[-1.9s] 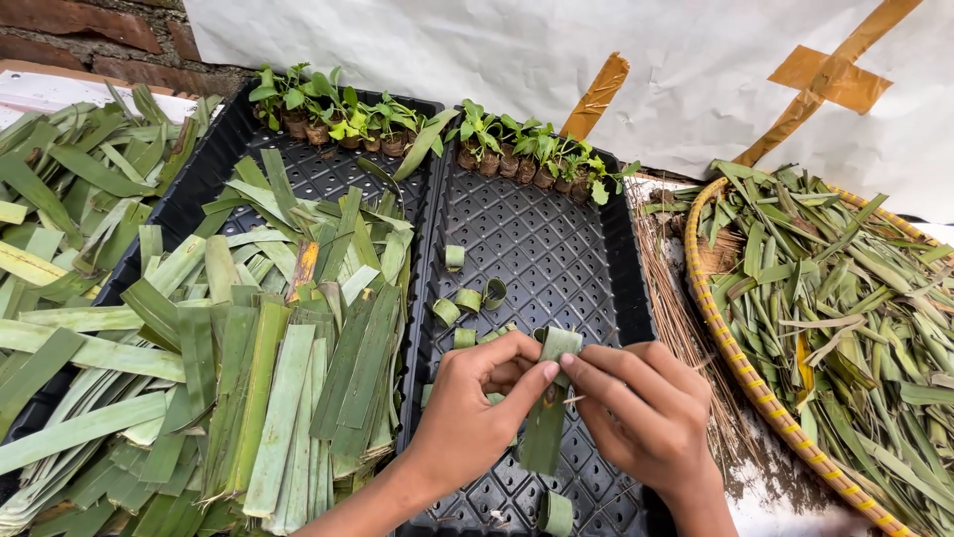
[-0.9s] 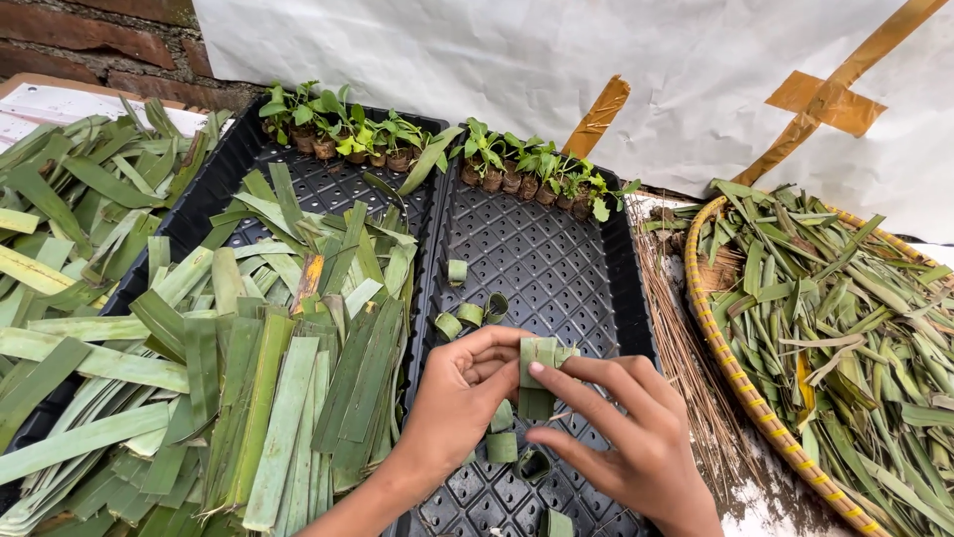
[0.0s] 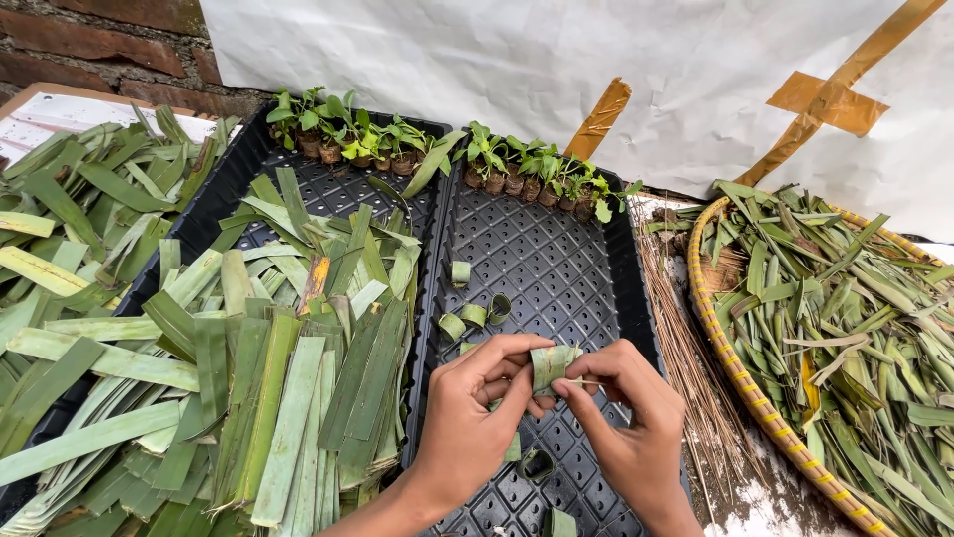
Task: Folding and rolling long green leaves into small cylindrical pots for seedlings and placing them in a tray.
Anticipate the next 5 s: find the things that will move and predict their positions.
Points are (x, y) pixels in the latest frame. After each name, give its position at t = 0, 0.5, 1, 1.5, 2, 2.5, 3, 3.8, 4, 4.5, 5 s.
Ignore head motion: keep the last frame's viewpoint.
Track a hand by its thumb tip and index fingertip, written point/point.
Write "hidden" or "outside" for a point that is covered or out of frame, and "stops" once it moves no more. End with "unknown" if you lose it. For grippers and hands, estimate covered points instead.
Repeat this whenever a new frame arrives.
green leaf strip: (553, 365) (556, 367) (572, 368) (568, 364) (566, 363) (576, 363) (555, 360) (551, 357) (549, 361) (547, 355) (556, 366)
thin wooden stick: (587, 383) (595, 399) (610, 395) (625, 391) (640, 387) (656, 383) hidden hidden hidden (715, 447) (699, 446)
left hand: (540, 369)/(554, 350) (543, 373)/(555, 352) (565, 401)/(559, 387) (556, 389)/(554, 382) (555, 389)/(556, 376) (569, 398)/(569, 378) (549, 374)/(548, 368) (546, 378)/(545, 370) (540, 374)/(540, 372) (540, 370)/(540, 361) (543, 383)/(546, 368)
right hand: (557, 380)/(566, 381) (564, 385)/(574, 393) (585, 385)/(591, 393) (574, 388)/(583, 386) (573, 384)/(581, 392) (588, 380)/(589, 378) (613, 407)/(605, 372) (572, 389)/(572, 379) (568, 399)/(561, 397) (575, 388)/(566, 378) (571, 390)/(563, 389)

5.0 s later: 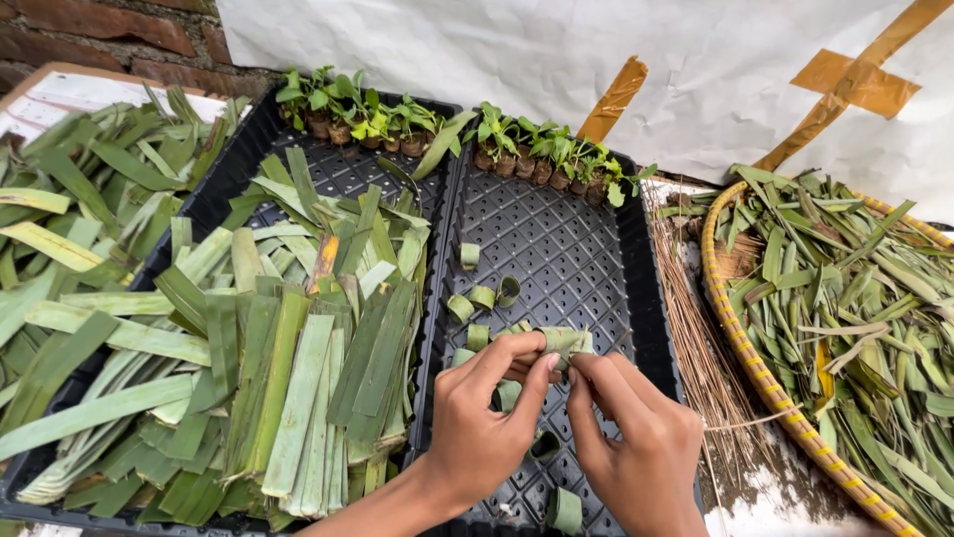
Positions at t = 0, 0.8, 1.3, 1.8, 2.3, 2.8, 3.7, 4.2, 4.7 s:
green leaf strip: (563, 346) (566, 350) (556, 352) (551, 354) (552, 352) (553, 344) (551, 341) (553, 346) (534, 323)
thin wooden stick: (708, 428) (701, 403) (712, 394) (702, 408) hidden hidden hidden hidden (712, 396)
left hand: (550, 363)/(553, 347) (553, 344)/(563, 355) (546, 341)/(560, 353) (542, 344)/(548, 354) (542, 339)/(555, 354) (538, 340)/(559, 343) (556, 353)/(568, 348) (560, 365)/(567, 358) (538, 336)/(524, 345)
right hand: (578, 370)/(570, 369) (590, 375)/(589, 380) (580, 371)/(578, 378) (576, 373)/(571, 381) (574, 372)/(567, 376) (580, 364)/(571, 365) (572, 360)/(583, 353) (566, 369)/(589, 369) (585, 366)/(577, 351)

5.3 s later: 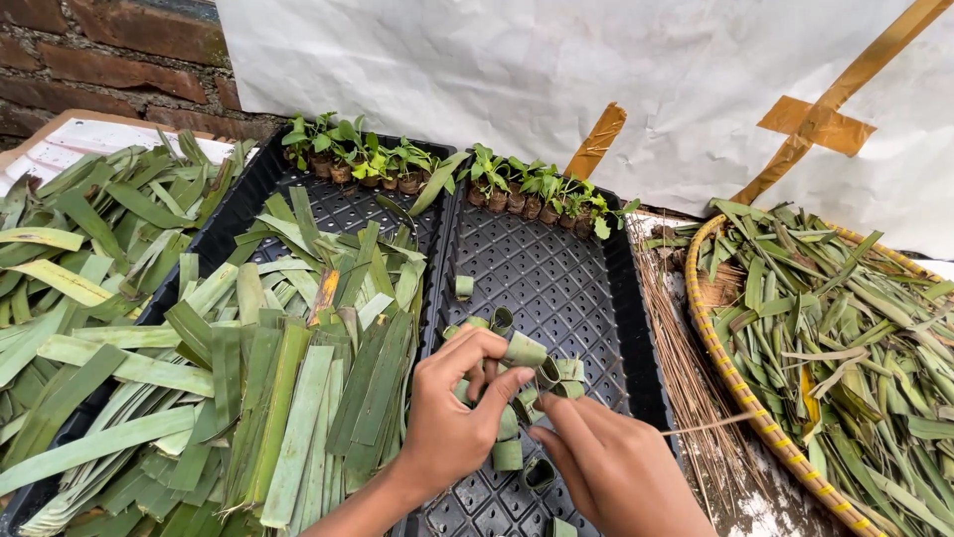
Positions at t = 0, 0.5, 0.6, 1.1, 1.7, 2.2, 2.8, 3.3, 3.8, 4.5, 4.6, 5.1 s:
green leaf strip: (523, 351) (545, 382) (562, 392) hidden hidden hidden hidden hidden hidden hidden hidden hidden
green leaf strip: (298, 436) (298, 436) (298, 436) (298, 436) (298, 436) (298, 436) (298, 436) (298, 436) (298, 436) (298, 436) (298, 436) (345, 383)
thin wooden stick: (674, 433) (722, 423) (724, 422) (686, 428) (684, 419) (600, 425) (581, 433) (563, 403) (593, 421) (638, 449) (623, 446) (574, 442)
left hand: (527, 364)/(515, 375) (542, 402)/(547, 391) (553, 415)/(554, 391) (543, 410)/(544, 412) (545, 414)/(540, 419) (545, 394)/(559, 371) (536, 385)/(548, 384) (546, 392)/(560, 394) (544, 390)/(545, 398) (329, 436)/(296, 403) (323, 435)/(305, 405) (321, 402)/(336, 394)
right hand: (536, 435)/(543, 411) (589, 394)/(597, 388) (587, 396)/(598, 389) (566, 443)/(599, 433) (585, 433)/(604, 449) (601, 431)/(626, 450) (599, 409)/(595, 404) (561, 414)/(566, 413) (563, 397)/(565, 404) (493, 423)/(493, 430) (474, 423)/(472, 431) (416, 433)/(409, 406)

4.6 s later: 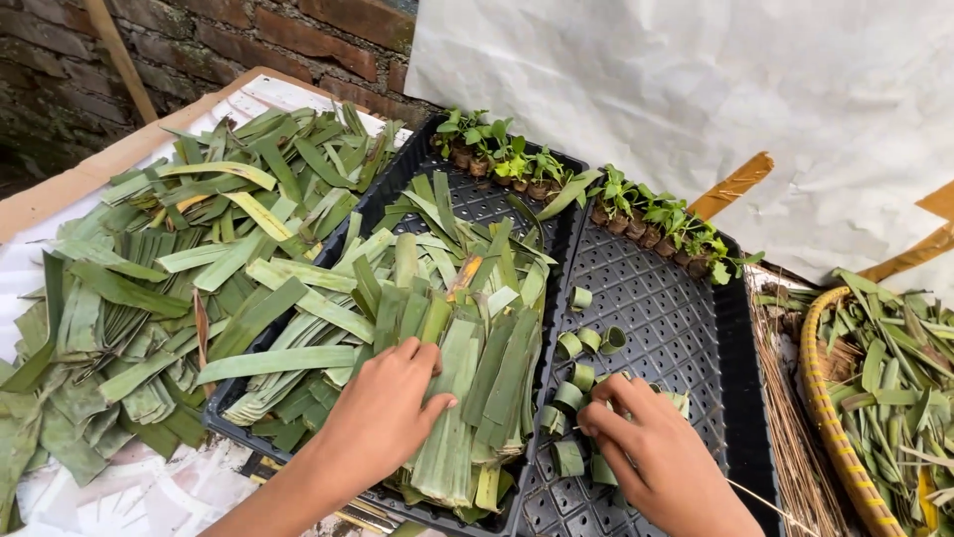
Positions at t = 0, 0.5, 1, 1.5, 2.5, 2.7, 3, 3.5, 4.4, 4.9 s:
green leaf strip: (447, 388) (497, 361) (642, 463) (684, 447) (675, 422) (667, 443) (688, 441) (678, 426) (649, 416) (675, 423)
thin wooden stick: (748, 491) (703, 473) (842, 536) (840, 528) (779, 496) (780, 493) (836, 521) (835, 522) (812, 513) (804, 512)
left hand: (451, 403)/(437, 372) (475, 373)/(486, 369) (648, 442)/(647, 463) (682, 429)/(688, 438) (660, 430)/(666, 447) (669, 433)/(672, 448) (689, 434)/(687, 445) (677, 424)/(672, 444) (641, 394)/(655, 389) (669, 415)/(685, 413)
right hand: (597, 429)/(590, 436) (547, 423)/(539, 397) (698, 438)/(698, 428) (703, 444)/(693, 416) (727, 416)/(751, 374) (716, 428)/(718, 414) (706, 436)/(704, 408) (706, 427)/(712, 387) (641, 469)/(661, 408) (664, 443)/(674, 433)

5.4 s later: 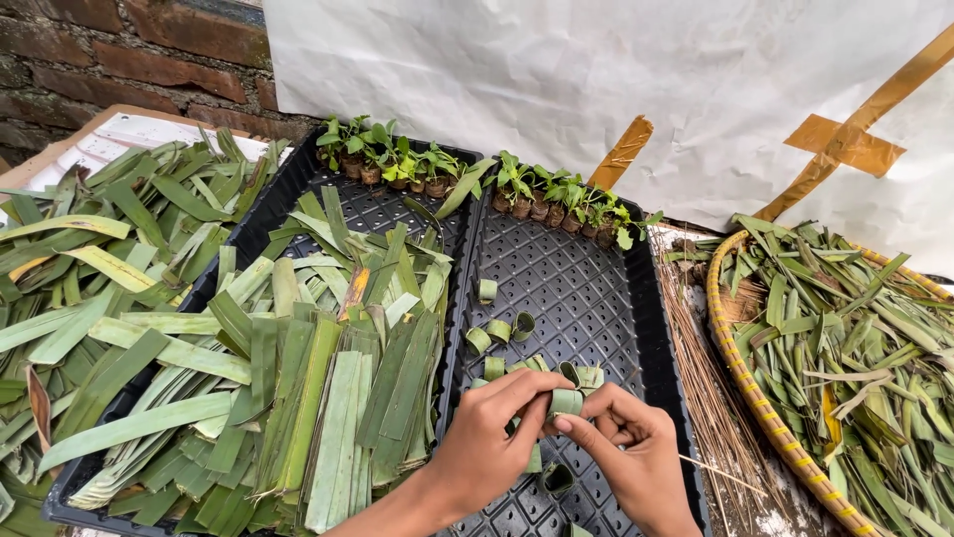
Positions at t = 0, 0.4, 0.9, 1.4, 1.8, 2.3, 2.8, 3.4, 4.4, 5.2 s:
green leaf strip: (565, 403) (583, 385) (580, 394) (588, 397) (581, 398) (551, 371) (559, 382) (572, 397) (558, 394) (563, 409)
thin wooden stick: (695, 462) (706, 469) (702, 466) (705, 466) (701, 464) (686, 457) (683, 457) (676, 450) (686, 457) (707, 466)
left hand: (547, 399)/(569, 390) (551, 397)/(562, 390) (563, 396)/(563, 406) (574, 413)/(579, 405) (565, 409)/(572, 407) (545, 380)/(541, 380) (553, 398)/(551, 392) (565, 415)/(565, 412) (547, 399)/(550, 387) (554, 406)/(559, 405)
right hand: (560, 420)/(581, 436) (575, 407)/(606, 429) (570, 410)/(600, 431) (581, 410)/(603, 431) (576, 409)/(598, 434) (590, 408)/(574, 414) (574, 412)/(565, 423) (583, 422)/(580, 450) (573, 413)/(583, 454) (582, 431)/(592, 456)

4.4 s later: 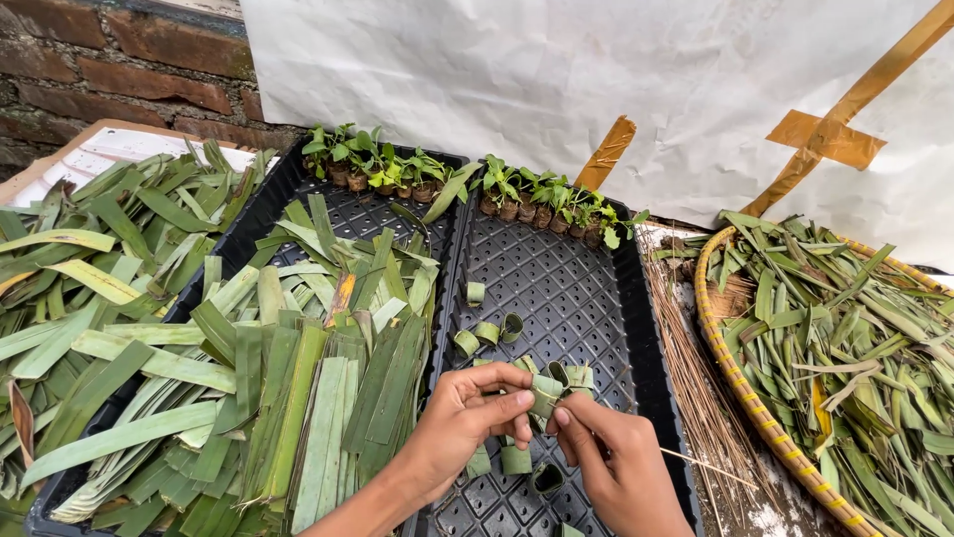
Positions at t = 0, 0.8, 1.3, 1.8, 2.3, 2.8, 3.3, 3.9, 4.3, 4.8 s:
thin wooden stick: (671, 453) (691, 462) (680, 456) (682, 455) (686, 457) (675, 453) (705, 469) (708, 470) (687, 462) (712, 474)
left hand: (534, 400)/(537, 388) (539, 407)/(544, 406) (540, 409)/(539, 410) (534, 401)/(543, 401) (534, 400)/(543, 397) (534, 406)/(546, 407) (551, 425)/(553, 427) (548, 425)/(543, 423) (534, 395)/(530, 379) (536, 430)/(569, 407)
right hand: (559, 413)/(570, 454) (568, 431)/(579, 456) (565, 433)/(577, 454) (568, 430)/(575, 463) (567, 425)/(574, 450) (560, 424)/(578, 448) (550, 445)/(566, 463) (570, 415)/(583, 426) (554, 422)/(544, 419) (579, 402)/(572, 397)

